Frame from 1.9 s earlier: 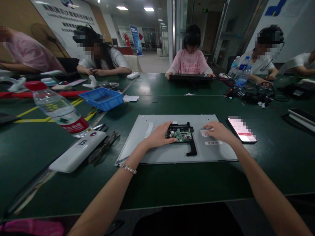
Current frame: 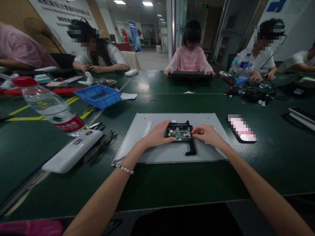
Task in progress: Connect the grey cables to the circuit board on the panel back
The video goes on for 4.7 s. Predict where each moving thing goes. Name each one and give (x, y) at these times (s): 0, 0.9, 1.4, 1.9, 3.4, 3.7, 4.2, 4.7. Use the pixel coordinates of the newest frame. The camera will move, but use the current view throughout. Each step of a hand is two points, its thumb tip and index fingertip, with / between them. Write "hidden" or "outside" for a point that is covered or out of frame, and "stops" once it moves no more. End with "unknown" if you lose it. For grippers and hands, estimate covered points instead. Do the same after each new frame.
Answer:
long white tape strip: (147, 128) (147, 128) (147, 128) (150, 128) (155, 136) (155, 136) (155, 138) (156, 139)
left hand: (175, 139)/(172, 120) (175, 139)/(173, 119) (148, 123)/(149, 116) (147, 121)/(148, 120) (154, 130)/(155, 129) (154, 130)/(155, 130) (156, 134)/(158, 132) (155, 136)/(158, 134)
right hand: (194, 136)/(192, 135) (195, 131)/(193, 132) (196, 131)/(193, 131) (197, 129)/(194, 129) (189, 136)/(183, 136) (188, 136)/(183, 136) (180, 140)/(171, 135) (158, 143)/(157, 145)

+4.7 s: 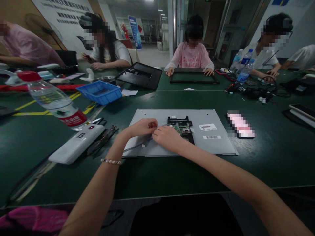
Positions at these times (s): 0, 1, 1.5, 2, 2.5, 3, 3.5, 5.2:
long white tape strip: (155, 134) (155, 136) (154, 134) (154, 134) (155, 137) hidden hidden (143, 125)
small white tape piece: (173, 117) (173, 117) (173, 117) (173, 117) (173, 117) (173, 117) (173, 117) (195, 117)
small translucent tape piece: (191, 129) (191, 129) (191, 129) (191, 129) (191, 130) (203, 125) hidden hidden
left hand: (154, 131)/(157, 129) (156, 132)/(153, 132) (152, 126)/(148, 129) (157, 127)/(157, 129) (160, 133)/(157, 136) (154, 124)/(147, 130) (168, 131)/(168, 117) (169, 137)/(169, 115)
right hand: (157, 137)/(156, 139) (153, 162)/(155, 149) (156, 160)/(157, 152) (200, 125)/(197, 125) (193, 130)/(192, 130) (207, 123)/(206, 125) (204, 123)/(202, 121) (197, 119)/(194, 119)

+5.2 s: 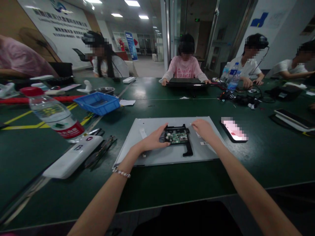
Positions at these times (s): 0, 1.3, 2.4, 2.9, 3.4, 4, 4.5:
small white tape piece: (192, 125) (195, 126) hidden (170, 125) stops
left hand: (169, 144)/(169, 123) (170, 146)/(168, 122) (175, 146)/(175, 132) stops
right hand: (194, 126)/(192, 126) (196, 130)/(193, 126) (175, 123)/(173, 124) (172, 126)/(170, 127) (197, 125)/(193, 122) (203, 135)/(198, 132) (201, 135)/(198, 134)

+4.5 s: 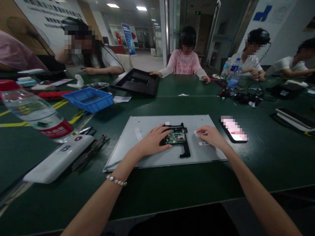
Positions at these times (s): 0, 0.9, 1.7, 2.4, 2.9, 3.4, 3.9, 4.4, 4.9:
long white tape strip: (138, 134) (138, 134) (138, 134) (139, 135) (139, 135) (143, 131) (149, 144) (151, 146) (149, 143)
small translucent tape piece: (196, 133) (191, 134) (187, 136) stops
left hand: (171, 146)/(173, 132) (176, 146)/(181, 130) (184, 142)/(190, 138) (156, 126)/(158, 118) (139, 131)/(141, 128) (136, 124)/(137, 124) (146, 135)/(147, 130) (152, 147)/(150, 145) (152, 148)/(150, 141)
right hand: (199, 135)/(196, 134) (194, 134)/(192, 132) (189, 137)/(188, 136) (195, 133)/(192, 131) (195, 134)/(191, 134) stops

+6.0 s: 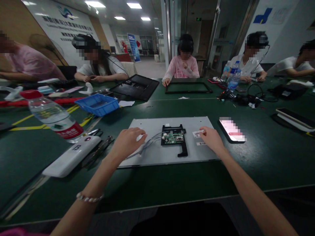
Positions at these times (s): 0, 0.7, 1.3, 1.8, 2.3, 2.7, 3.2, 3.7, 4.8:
small white tape piece: (167, 125) (167, 124) (167, 124) (167, 124) (178, 125) (187, 126) stops
left hand: (146, 135)/(146, 136) (167, 124)/(166, 127) (168, 125)/(168, 126) (167, 124)/(168, 125) (184, 118)/(184, 120) (185, 123)/(186, 122) (170, 140)/(166, 120) (170, 143)/(166, 121) (168, 144)/(165, 121)
right hand: (201, 133)/(199, 130) (203, 130)/(201, 130) (203, 131)/(200, 130) (202, 131)/(199, 130) (202, 130)/(200, 129) (201, 130)/(199, 129) (197, 132)/(193, 127) (198, 130)/(195, 125) (198, 128)/(196, 127)

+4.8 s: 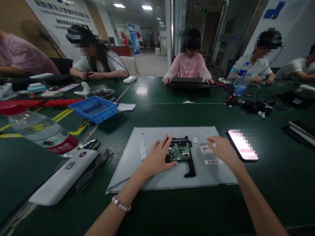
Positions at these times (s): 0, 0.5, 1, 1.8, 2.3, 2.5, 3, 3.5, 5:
right hand: (209, 143)/(206, 140) (209, 146)/(207, 145) (204, 142)/(201, 142) (205, 143)/(201, 143) (203, 144)/(200, 144) (204, 144)/(200, 144) (204, 143)/(200, 142) (204, 143)/(201, 144) (183, 135)/(180, 135)

